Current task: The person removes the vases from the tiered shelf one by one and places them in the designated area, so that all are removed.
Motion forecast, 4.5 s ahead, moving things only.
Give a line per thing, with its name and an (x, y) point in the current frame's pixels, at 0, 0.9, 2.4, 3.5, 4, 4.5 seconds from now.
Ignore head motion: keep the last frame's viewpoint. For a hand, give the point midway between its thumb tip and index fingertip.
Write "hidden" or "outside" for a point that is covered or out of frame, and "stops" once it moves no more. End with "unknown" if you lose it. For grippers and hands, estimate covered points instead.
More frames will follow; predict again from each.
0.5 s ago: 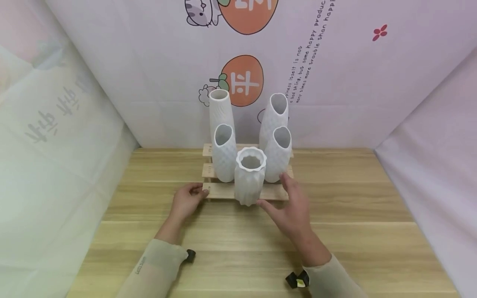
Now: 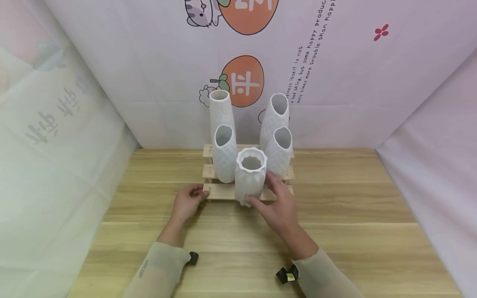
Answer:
white ribbed vase with scalloped rim: (250, 177) (250, 178) (284, 186) (308, 182) (316, 176) (320, 170)
right hand: (259, 185) (255, 183) (288, 194) (311, 189) (320, 182) (324, 174)

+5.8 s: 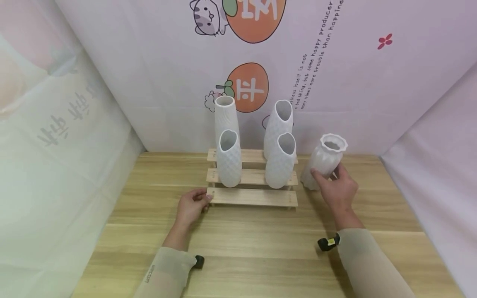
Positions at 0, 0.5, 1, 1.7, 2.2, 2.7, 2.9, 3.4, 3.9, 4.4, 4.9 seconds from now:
right hand: (326, 165) (325, 164) (325, 165) (331, 168) (327, 169) (311, 169) (304, 169) (290, 169) (283, 167) stops

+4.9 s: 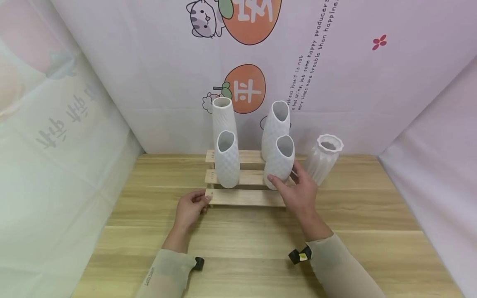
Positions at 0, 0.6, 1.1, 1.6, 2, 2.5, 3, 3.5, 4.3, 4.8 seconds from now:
white diamond-patterned vase with slanted mouth: (279, 162) (290, 164) (298, 167) (307, 168) (315, 170) (324, 172) (333, 174) (340, 173) (347, 173) (350, 171)
right hand: (281, 168) (292, 171) (301, 173) (310, 174) (318, 176) (326, 179) (335, 180) (341, 180) (348, 177) (351, 174)

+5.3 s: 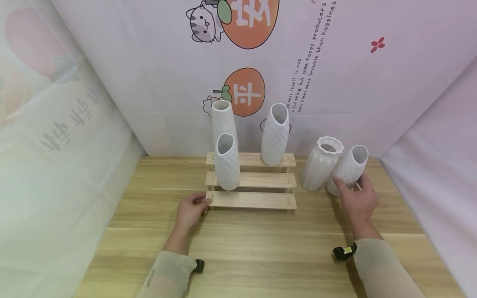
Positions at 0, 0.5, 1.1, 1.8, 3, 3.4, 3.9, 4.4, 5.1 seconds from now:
right hand: (351, 173) (350, 173) (350, 173) (355, 178) (325, 183) (306, 183) (291, 185) (276, 183) (259, 180)

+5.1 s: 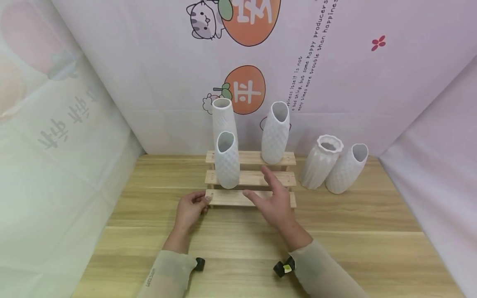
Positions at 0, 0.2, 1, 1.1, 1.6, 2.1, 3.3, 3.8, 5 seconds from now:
white diamond-patterned vase with slanted mouth: (227, 160) (227, 160) (227, 160) (227, 160) (227, 159) (227, 159) (230, 161) (239, 162) (261, 166)
right hand: (259, 179) (255, 178) (240, 174) (239, 174) (234, 168) (233, 165) (234, 167) (243, 169) (266, 173)

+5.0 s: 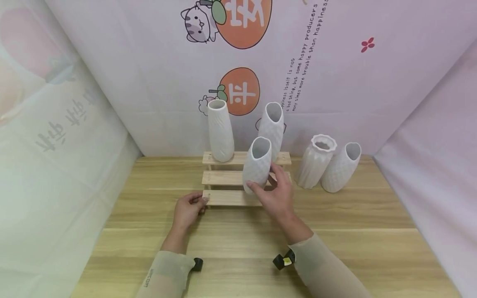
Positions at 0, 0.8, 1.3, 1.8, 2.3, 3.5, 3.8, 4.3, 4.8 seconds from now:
white diamond-patterned vase with slanted mouth: (257, 166) (271, 166) (278, 168) (285, 169) (299, 171) (314, 179) stops
right hand: (261, 172) (273, 174) (281, 175) (289, 176) (302, 178) (317, 185) stops

